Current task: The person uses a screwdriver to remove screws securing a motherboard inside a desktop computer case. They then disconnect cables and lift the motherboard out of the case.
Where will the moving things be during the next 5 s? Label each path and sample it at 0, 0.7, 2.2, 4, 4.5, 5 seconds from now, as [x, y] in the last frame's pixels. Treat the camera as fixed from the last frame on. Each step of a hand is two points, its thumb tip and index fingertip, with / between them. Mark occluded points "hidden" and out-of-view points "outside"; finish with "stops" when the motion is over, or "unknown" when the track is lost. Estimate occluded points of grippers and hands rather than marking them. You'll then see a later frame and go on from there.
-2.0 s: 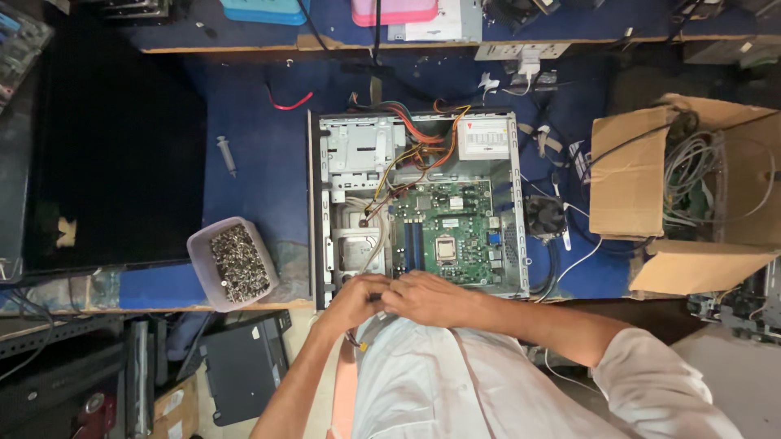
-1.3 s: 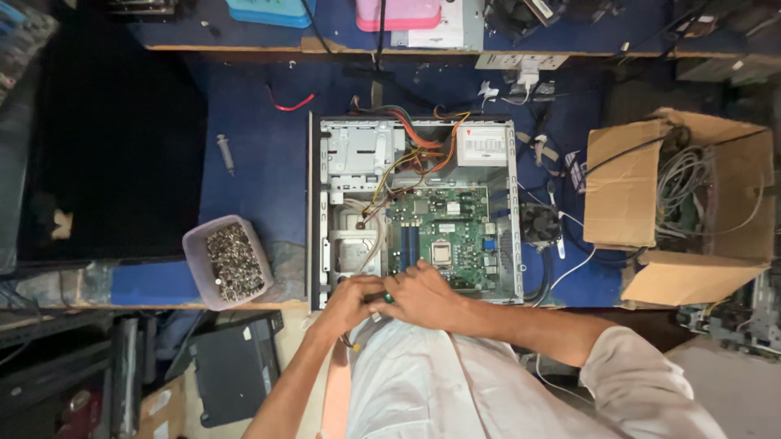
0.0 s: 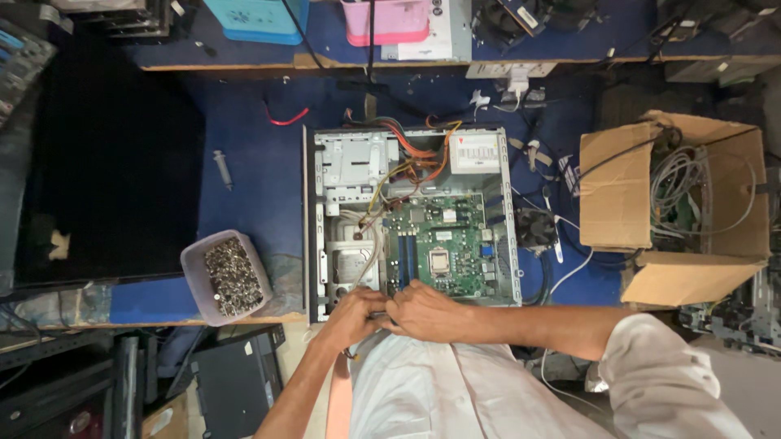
green-handled screwdriver: [381, 315] [389, 307] [390, 291] hidden hidden [397, 295]
left hand: [388, 327]/[391, 311] [384, 314]/[382, 306] [395, 284]/[391, 280] unknown
right hand: [385, 329]/[403, 313] [373, 324]/[381, 316] [375, 296]/[384, 293] unknown

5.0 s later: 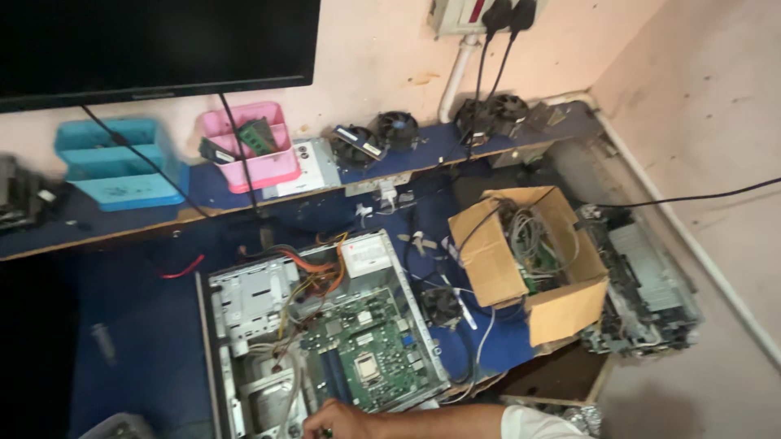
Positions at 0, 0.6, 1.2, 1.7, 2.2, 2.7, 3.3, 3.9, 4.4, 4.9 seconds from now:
green-handled screwdriver: [325, 433] [326, 433] [323, 435] [311, 429] [314, 436] outside [304, 435] stops
right hand: outside outside outside outside/[297, 434] outside/[303, 437] outside/[326, 438] outside outside/[306, 438] outside [323, 435]/[315, 430]

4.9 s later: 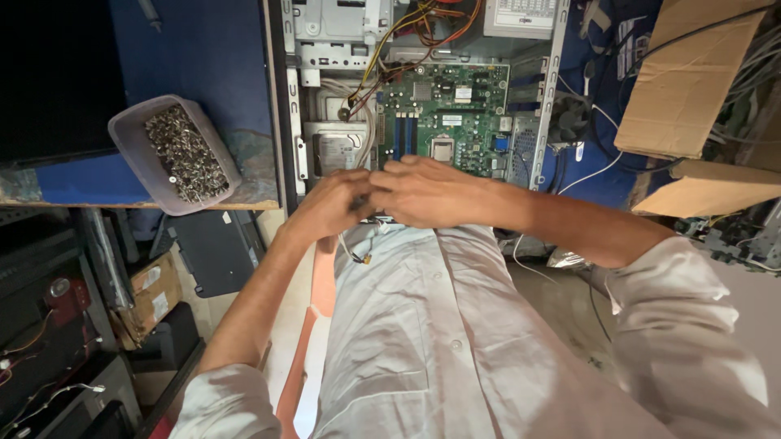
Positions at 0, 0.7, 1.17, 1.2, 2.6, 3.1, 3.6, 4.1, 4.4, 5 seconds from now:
green-handled screwdriver: [366, 199] [554, 122] [563, 113] [564, 106] [560, 79] [560, 78] [559, 68] [534, 75] [534, 72] [524, 79]
left hand: [374, 210]/[376, 193] [438, 148]/[445, 127] [420, 160]/[425, 150] [420, 159]/[423, 149] [417, 160]/[421, 151] [417, 160]/[420, 151] [425, 161]/[430, 151] [530, 87]/[553, 55] [535, 91]/[544, 76] [529, 94]/[543, 72]
right hand: [392, 215]/[385, 206] [563, 121]/[579, 107] [568, 115]/[584, 109] [566, 110]/[582, 103] [548, 79]/[560, 73] [550, 76]/[563, 71] [550, 66]/[565, 69] [539, 69]/[559, 75] [540, 64]/[563, 76] [539, 97]/[552, 71]

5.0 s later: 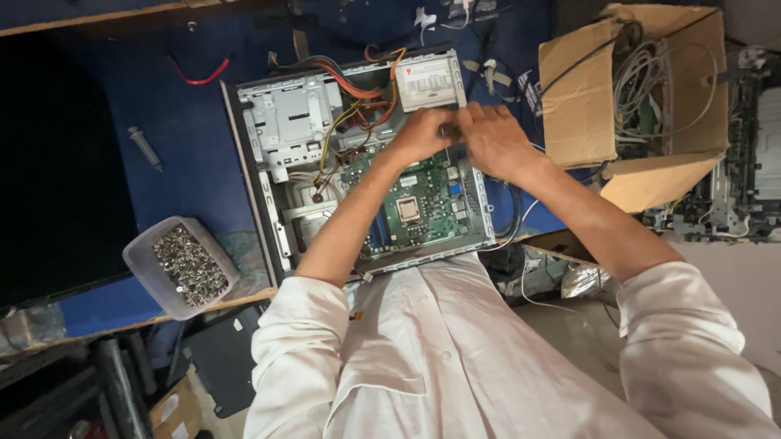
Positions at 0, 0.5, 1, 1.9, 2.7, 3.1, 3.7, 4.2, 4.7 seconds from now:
green-handled screwdriver: [450, 130] [458, 128] [459, 131] [458, 126] [459, 125] [454, 128] [459, 136] [461, 140] [462, 142]
left hand: [459, 140]/[464, 122] [464, 141]/[465, 121] [467, 139]/[472, 119] [468, 136]/[474, 117] [467, 136]/[472, 118] [465, 137]/[468, 120] [462, 156]/[458, 146] [464, 158]/[468, 137] [464, 160]/[467, 145]
right hand: [465, 140]/[467, 119] [465, 138]/[473, 117] [468, 138]/[465, 126] [468, 138]/[463, 111] [465, 137]/[467, 113] [463, 136]/[467, 117] [453, 145]/[459, 129] [457, 147]/[462, 132] [458, 150]/[463, 137]

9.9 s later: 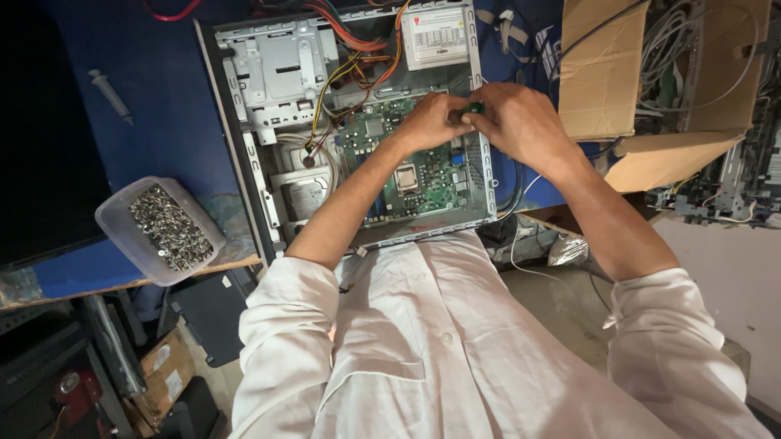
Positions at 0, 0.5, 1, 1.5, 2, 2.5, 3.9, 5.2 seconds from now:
left hand: [472, 129]/[476, 110] [467, 134]/[472, 118] [469, 130]/[481, 108] [433, 103]/[439, 94] [474, 135]/[486, 114] [467, 133]/[477, 112] [476, 130]/[484, 107] [481, 131]/[484, 103]
right hand: [468, 120]/[476, 103] [465, 116]/[479, 106] [479, 119]/[491, 108] [482, 120]/[493, 105] [473, 128]/[500, 107] [470, 124]/[492, 122] [513, 128]/[493, 122] [490, 125]/[490, 103]

